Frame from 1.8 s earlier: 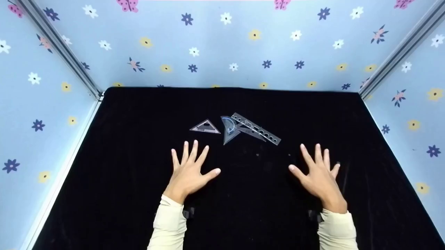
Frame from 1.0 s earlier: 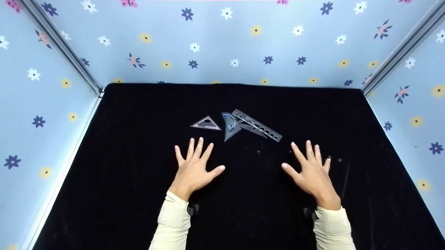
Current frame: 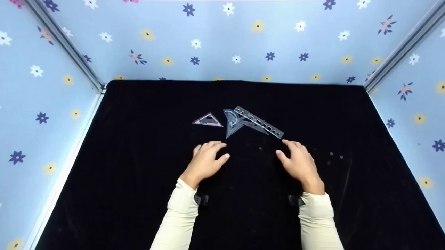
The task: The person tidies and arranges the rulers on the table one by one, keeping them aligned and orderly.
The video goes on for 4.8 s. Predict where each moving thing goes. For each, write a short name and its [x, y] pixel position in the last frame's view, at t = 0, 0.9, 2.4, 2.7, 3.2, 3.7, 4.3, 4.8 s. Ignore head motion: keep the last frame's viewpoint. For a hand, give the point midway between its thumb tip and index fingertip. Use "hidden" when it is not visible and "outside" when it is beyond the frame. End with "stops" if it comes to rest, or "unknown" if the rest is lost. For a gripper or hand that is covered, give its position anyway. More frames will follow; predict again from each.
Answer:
left hand: [222, 146] [227, 136] [229, 114] [230, 110] [232, 111] stops
right hand: [275, 142] [278, 134] stops

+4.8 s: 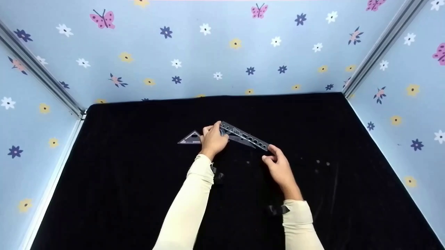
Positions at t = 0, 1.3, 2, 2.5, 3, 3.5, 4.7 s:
clear straight stencil ruler: [244, 136] [244, 136] [243, 138] [242, 140] [240, 142] [237, 147] [221, 157]
left hand: [219, 125] [217, 125] [214, 126] [211, 125] [208, 129] [204, 136] [189, 148]
right hand: [262, 147] [273, 146] [270, 146] [269, 146] [268, 147] [265, 148] [247, 154]

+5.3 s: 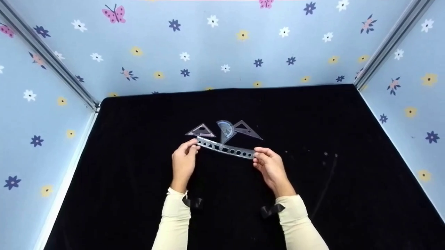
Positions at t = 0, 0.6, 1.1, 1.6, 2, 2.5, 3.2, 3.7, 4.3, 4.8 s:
clear straight stencil ruler: [225, 149] [221, 151] [221, 152] [216, 158] [212, 162] [209, 164] [208, 165] [204, 165] stops
left hand: [191, 140] [187, 140] [187, 140] [187, 140] [185, 139] [185, 138] [183, 137] [183, 138] [185, 139] [187, 140]
right hand: [249, 149] [246, 151] [244, 153] [236, 167] [229, 175] [224, 182] [220, 185] [213, 188] stops

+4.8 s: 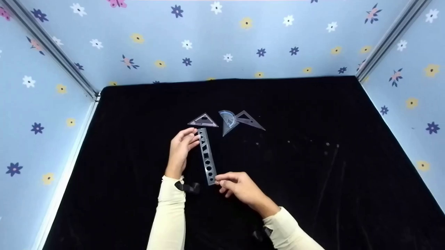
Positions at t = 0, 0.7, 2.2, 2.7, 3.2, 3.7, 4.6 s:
right hand: [213, 177] [208, 180] [203, 184] [202, 185] [204, 184] [212, 166] [214, 138]

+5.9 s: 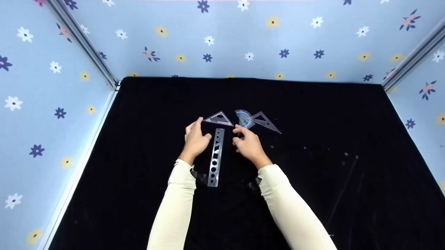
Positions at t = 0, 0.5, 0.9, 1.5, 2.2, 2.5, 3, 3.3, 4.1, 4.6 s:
small pink-edged set square: [220, 119] [220, 119] [220, 119] [220, 119] [221, 120] [221, 122] [223, 124] [223, 126] [225, 130] [226, 131]

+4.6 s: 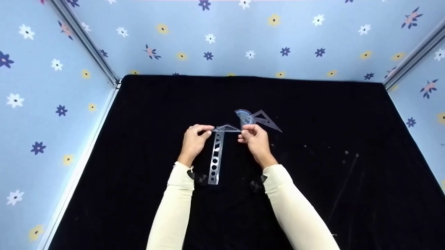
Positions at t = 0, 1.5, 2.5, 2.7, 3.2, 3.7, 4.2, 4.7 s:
small pink-edged set square: [227, 129] [227, 126] [226, 128] [230, 129] [240, 134] [246, 142] [245, 148] [242, 157]
left hand: [207, 127] [206, 126] [206, 128] [210, 130] [218, 133] [223, 140] [223, 147] [220, 157]
right hand: [237, 127] [236, 128] [235, 128] [239, 130] [249, 137] [255, 144] [255, 151] [252, 158]

